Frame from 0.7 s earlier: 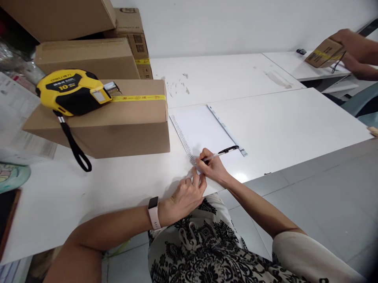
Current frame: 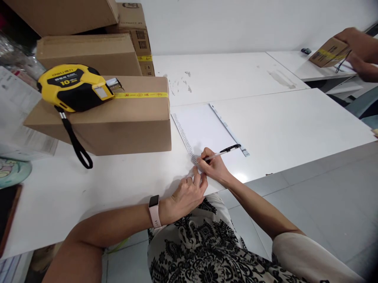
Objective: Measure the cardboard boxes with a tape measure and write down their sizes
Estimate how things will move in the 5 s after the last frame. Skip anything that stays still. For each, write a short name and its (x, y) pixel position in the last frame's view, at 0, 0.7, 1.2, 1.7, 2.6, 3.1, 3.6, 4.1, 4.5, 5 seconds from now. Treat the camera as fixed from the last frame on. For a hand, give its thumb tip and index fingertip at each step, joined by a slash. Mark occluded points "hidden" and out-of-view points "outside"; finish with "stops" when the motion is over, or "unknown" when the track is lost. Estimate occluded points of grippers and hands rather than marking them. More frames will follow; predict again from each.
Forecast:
black and clear pen: (220, 153) (222, 153) (223, 153) (222, 152) (224, 151) (223, 151) (223, 151) (224, 165) (225, 161) (225, 161)
plain cardboard box with yellow tape stripe: (109, 117) (109, 117) (109, 117) (109, 117) (109, 117) (109, 117) (109, 117) (109, 117) (109, 117) (126, 123)
left hand: (202, 190)/(204, 173) (203, 190)/(203, 173) (203, 191)/(204, 173) (203, 191)/(203, 173) (204, 193)/(204, 173) (203, 192)/(204, 173) (203, 191)/(204, 173) (204, 196)/(204, 174) (141, 154)/(122, 132) (93, 103)/(49, 69)
right hand: (196, 159)/(204, 162) (198, 158)/(205, 161) (198, 157)/(205, 161) (198, 159)/(205, 162) (199, 158)/(207, 161) (198, 158)/(206, 161) (198, 158)/(206, 161) (207, 149)/(203, 145) (212, 144)/(214, 131) (159, 154)/(168, 120)

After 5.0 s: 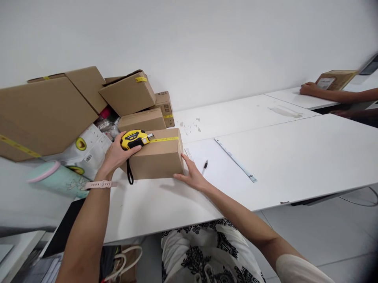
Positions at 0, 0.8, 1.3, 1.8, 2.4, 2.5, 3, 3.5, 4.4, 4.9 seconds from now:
yellow and black tape measure: (135, 140) (73, 169) (102, 163) (162, 153) (162, 141) (161, 142) (109, 157) (107, 155) (106, 154) (87, 171)
plain cardboard box with yellow tape stripe: (155, 155) (152, 159) (161, 164) (154, 164) stops
left hand: (141, 145)/(127, 132) (54, 176)/(84, 155) (102, 165)/(100, 156) (171, 166)/(152, 138) (169, 148)/(153, 127) (166, 150)/(156, 133) (111, 166)/(100, 150) (108, 161)/(98, 146) (108, 156)/(102, 146) (92, 170)/(70, 165)
right hand: (173, 176)/(181, 152) (182, 166)/(183, 149) (197, 154)/(194, 148) (203, 149)/(196, 144) (177, 140)/(172, 140) (180, 142)/(174, 141) (189, 142)/(190, 147) (189, 144)/(182, 146) (184, 148)/(184, 153) (188, 135)/(187, 132)

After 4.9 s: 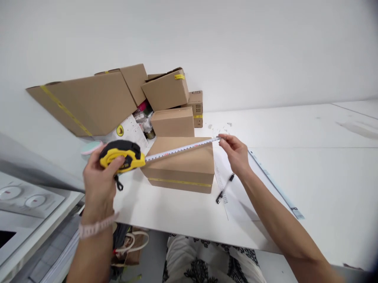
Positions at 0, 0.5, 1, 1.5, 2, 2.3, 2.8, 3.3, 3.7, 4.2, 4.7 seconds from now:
yellow and black tape measure: (121, 156) (175, 235) (209, 234) (223, 239) (213, 241) (159, 213) (136, 189) (128, 181) (123, 169) (131, 193) (175, 196)
plain cardboard box with yellow tape stripe: (180, 164) (180, 164) (180, 164) (180, 164) (180, 164) (180, 164) (178, 167) (180, 165) (178, 157) stops
left hand: (124, 156)/(109, 148) (188, 226)/(161, 236) (225, 235)/(201, 231) (242, 245)/(212, 223) (234, 244)/(196, 224) (159, 214)/(152, 205) (128, 190)/(131, 184) (117, 178)/(121, 170) (117, 170)/(116, 162) (136, 193)/(129, 191) (183, 196)/(163, 186)
right hand: (220, 140)/(218, 136) (200, 133)/(196, 137) (197, 133)/(197, 133) (195, 136)/(198, 138) (196, 137)/(198, 138) (233, 114)/(213, 120) (217, 164)/(210, 157) (212, 160)/(214, 142) (202, 140)/(203, 134) (202, 140)/(206, 120) (196, 131)/(190, 129)

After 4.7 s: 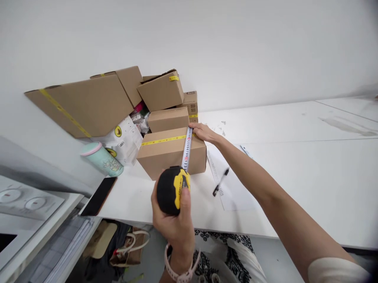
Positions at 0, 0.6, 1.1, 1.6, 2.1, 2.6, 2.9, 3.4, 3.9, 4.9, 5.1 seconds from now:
yellow and black tape measure: (174, 189) (215, 197) (209, 198) (210, 206) (166, 135) (168, 141) stops
black and clear pen: (221, 182) (221, 182) (221, 182) (221, 182) (221, 182) (227, 179) (224, 174) (241, 176) (230, 176) stops
left hand: (180, 186)/(162, 179) (234, 199)/(197, 176) (227, 200)/(192, 179) (229, 214)/(199, 186) (172, 145)/(174, 127) (177, 145)/(177, 133) (198, 171)/(202, 162) (234, 234)/(235, 208) (231, 230)/(234, 208) (230, 228)/(232, 207) (230, 227)/(233, 206)
right hand: (192, 129)/(185, 127) (190, 126)/(189, 132) (190, 127)/(187, 130) (225, 126)/(214, 125) (237, 170)/(229, 167) (231, 173)/(226, 174) (232, 171)/(231, 174) (226, 186)/(228, 187) (223, 186)/(229, 192) (221, 188)/(229, 195) (221, 189)/(229, 195)

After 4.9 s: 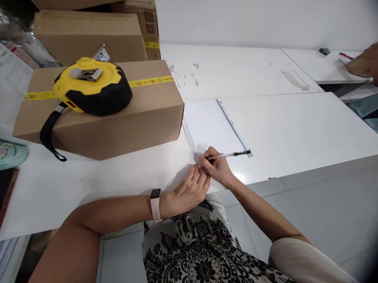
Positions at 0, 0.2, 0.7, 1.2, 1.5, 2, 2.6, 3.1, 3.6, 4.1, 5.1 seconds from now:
black and clear pen: (226, 156) (226, 155) (227, 155) (226, 154) (227, 154) (228, 154) (227, 155) (229, 154) (229, 154) (229, 154) (213, 155)
left hand: (206, 191)/(208, 171) (206, 190)/(209, 171) (207, 191)/(209, 171) (207, 192)/(209, 171) (207, 192)/(209, 171) (207, 191)/(209, 171) (207, 192)/(209, 171) (207, 192)/(209, 171) (207, 192)/(209, 172) (207, 192)/(209, 171) (215, 191)/(210, 177)
right hand: (198, 156)/(206, 161) (198, 157)/(206, 161) (199, 155)/(207, 160) (199, 156)/(207, 161) (199, 156)/(207, 161) (201, 156)/(208, 160) (201, 156)/(208, 160) (201, 156)/(208, 160) (202, 156)/(210, 160) (202, 155)/(210, 159) (218, 147)/(210, 136)

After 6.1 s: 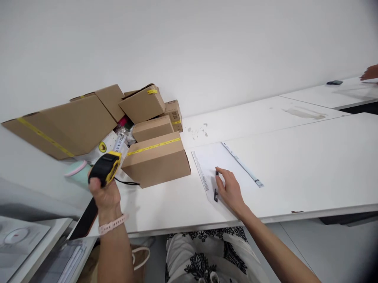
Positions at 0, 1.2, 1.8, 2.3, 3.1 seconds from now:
yellow and black tape measure: (105, 168) (135, 155) (132, 155) (124, 161) (127, 162)
plain cardboard box with yellow tape stripe: (157, 159) (166, 164) stops
left hand: (100, 171)/(108, 167) (125, 154)/(133, 152) (124, 149)/(130, 149) (117, 154)/(123, 154) (119, 156)/(125, 155)
right hand: (217, 177)/(213, 169) (180, 133)/(177, 135) (181, 135)/(188, 138) (179, 141)/(182, 142) (182, 142)/(183, 139)

